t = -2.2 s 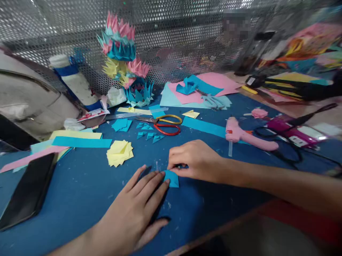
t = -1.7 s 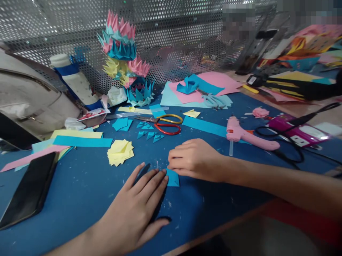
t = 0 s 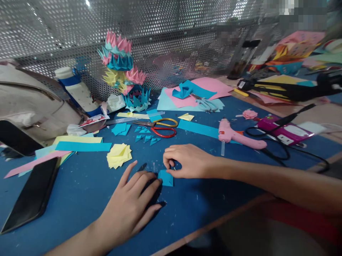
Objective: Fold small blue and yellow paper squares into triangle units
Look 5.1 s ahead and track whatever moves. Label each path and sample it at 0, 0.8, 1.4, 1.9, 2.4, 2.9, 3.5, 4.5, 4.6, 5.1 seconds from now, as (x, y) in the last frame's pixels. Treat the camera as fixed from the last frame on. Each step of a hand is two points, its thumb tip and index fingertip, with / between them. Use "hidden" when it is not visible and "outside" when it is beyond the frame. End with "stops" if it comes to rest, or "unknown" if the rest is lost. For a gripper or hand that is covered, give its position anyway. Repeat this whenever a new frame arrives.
left hand: (161, 201)/(164, 183) (162, 204)/(165, 181) (167, 211)/(169, 181) (159, 178)/(152, 178) (156, 177)/(155, 180) (155, 167)/(156, 169) (156, 184)/(163, 175) (156, 170)/(157, 172) (154, 171)/(155, 175) (154, 172)/(154, 176)
right hand: (170, 170)/(171, 169) (168, 173)/(170, 175) (171, 174)/(173, 175) (167, 176)/(170, 174) (167, 177)/(166, 178) (169, 179)/(166, 176) (168, 174)/(164, 172) (157, 172)/(163, 169) (156, 172)/(163, 169) (163, 173)/(164, 173)

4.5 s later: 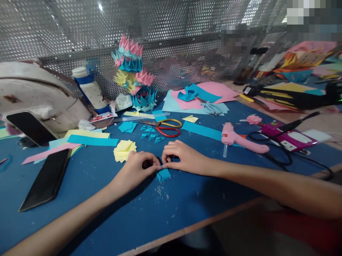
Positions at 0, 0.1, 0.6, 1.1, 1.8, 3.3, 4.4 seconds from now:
left hand: (160, 166)/(160, 168) (158, 166)/(159, 171) (158, 168)/(158, 171) (158, 173)/(163, 176) (155, 183)/(162, 177) (155, 182)/(164, 177) (155, 186)/(162, 178)
right hand: (161, 168)/(166, 166) (161, 168)/(166, 166) (166, 169)/(167, 169) (170, 173)/(168, 175) (172, 173)/(179, 172) (167, 171)/(169, 172) (169, 178)/(177, 178)

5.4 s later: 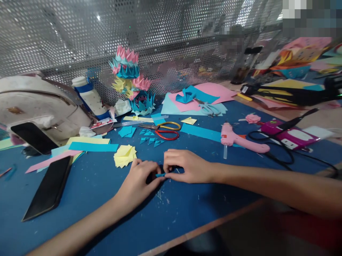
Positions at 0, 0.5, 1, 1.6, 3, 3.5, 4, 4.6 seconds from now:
blue folded paper triangle unit: (161, 176) (160, 174) (162, 169) (156, 147) stops
small blue paper square: hidden hidden hidden hidden (129, 131) (127, 129) (158, 162) (162, 173)
left hand: (164, 176)/(160, 179) (164, 175)/(162, 185) (158, 167)/(155, 179) (153, 146)/(154, 139) (127, 135)/(127, 130) (128, 127)/(127, 122) (158, 162)/(157, 152) (155, 169)/(155, 165)
right hand: (165, 176)/(169, 175) (164, 174)/(171, 179) (163, 165)/(166, 172) (170, 148)/(165, 152) (169, 152)/(165, 157) (169, 150)/(166, 155) (165, 155)/(168, 158) (165, 163)/(168, 165)

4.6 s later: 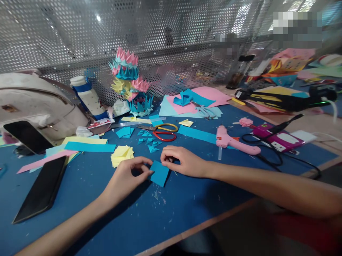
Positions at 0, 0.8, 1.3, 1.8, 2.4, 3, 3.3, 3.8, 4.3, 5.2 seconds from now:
small blue paper square: (159, 174) (159, 180) (158, 180) (158, 179) (157, 179) (156, 181) (157, 178) (158, 178) (158, 175) (158, 179)
left hand: (152, 170)/(152, 165) (151, 172)/(156, 173) (147, 185)/(159, 182) (148, 186)/(159, 184) (149, 202)/(160, 188) (146, 203)/(158, 184) (139, 203)/(159, 182) (151, 178)/(153, 172) (151, 171)/(147, 179) (153, 185)/(160, 183)
right hand: (162, 163)/(165, 166) (163, 171)/(159, 172) (167, 178)/(162, 182) (168, 177)/(162, 182) (165, 181)/(162, 183) (161, 186)/(153, 180) (168, 176)/(169, 179) (157, 185)/(160, 174) (162, 173)/(170, 172) (169, 174)/(160, 179)

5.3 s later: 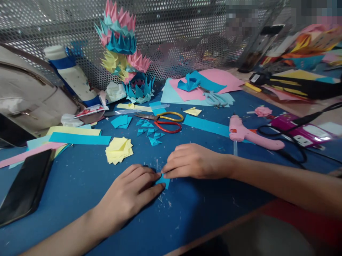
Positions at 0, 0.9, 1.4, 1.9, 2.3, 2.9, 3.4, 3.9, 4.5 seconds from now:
small blue paper square: (164, 181) (164, 182) (164, 179) (159, 182) (152, 186) (162, 178) (160, 170) (164, 180) (164, 178)
left hand: (157, 190)/(167, 185) (157, 190)/(167, 188) (159, 199)/(168, 188) (158, 221)/(169, 191) (156, 220)/(168, 190) (160, 178)/(156, 173) (154, 169)/(148, 173) (153, 173)/(160, 174) (150, 185)/(160, 178)
right hand: (178, 178)/(165, 179) (175, 177)/(165, 180) (173, 177)/(176, 175) (172, 187)/(161, 177) (157, 190)/(147, 184) (161, 172)/(163, 170) (166, 164)/(173, 166) (170, 178)/(163, 175) (170, 186)/(162, 178)

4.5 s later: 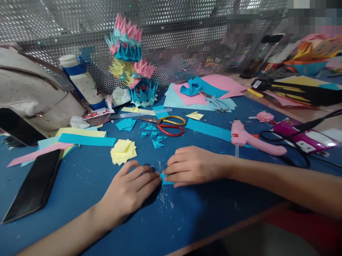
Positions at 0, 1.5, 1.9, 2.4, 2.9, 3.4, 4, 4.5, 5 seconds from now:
small blue paper square: (166, 179) (165, 179) (163, 178) (163, 179) (162, 174) (163, 178) stops
left hand: (153, 186)/(163, 179) (160, 198)/(165, 185) (158, 200)/(165, 185) (158, 182)/(157, 178) (155, 172)/(153, 174) (152, 170)/(154, 173) (152, 187)/(162, 178) (156, 190)/(164, 182) (157, 192)/(164, 182)
right hand: (173, 188)/(165, 180) (169, 187)/(163, 178) (171, 184)/(168, 178) (164, 194)/(165, 171) (166, 172)/(178, 176) (167, 170)/(166, 170) (173, 183)/(163, 177) stops

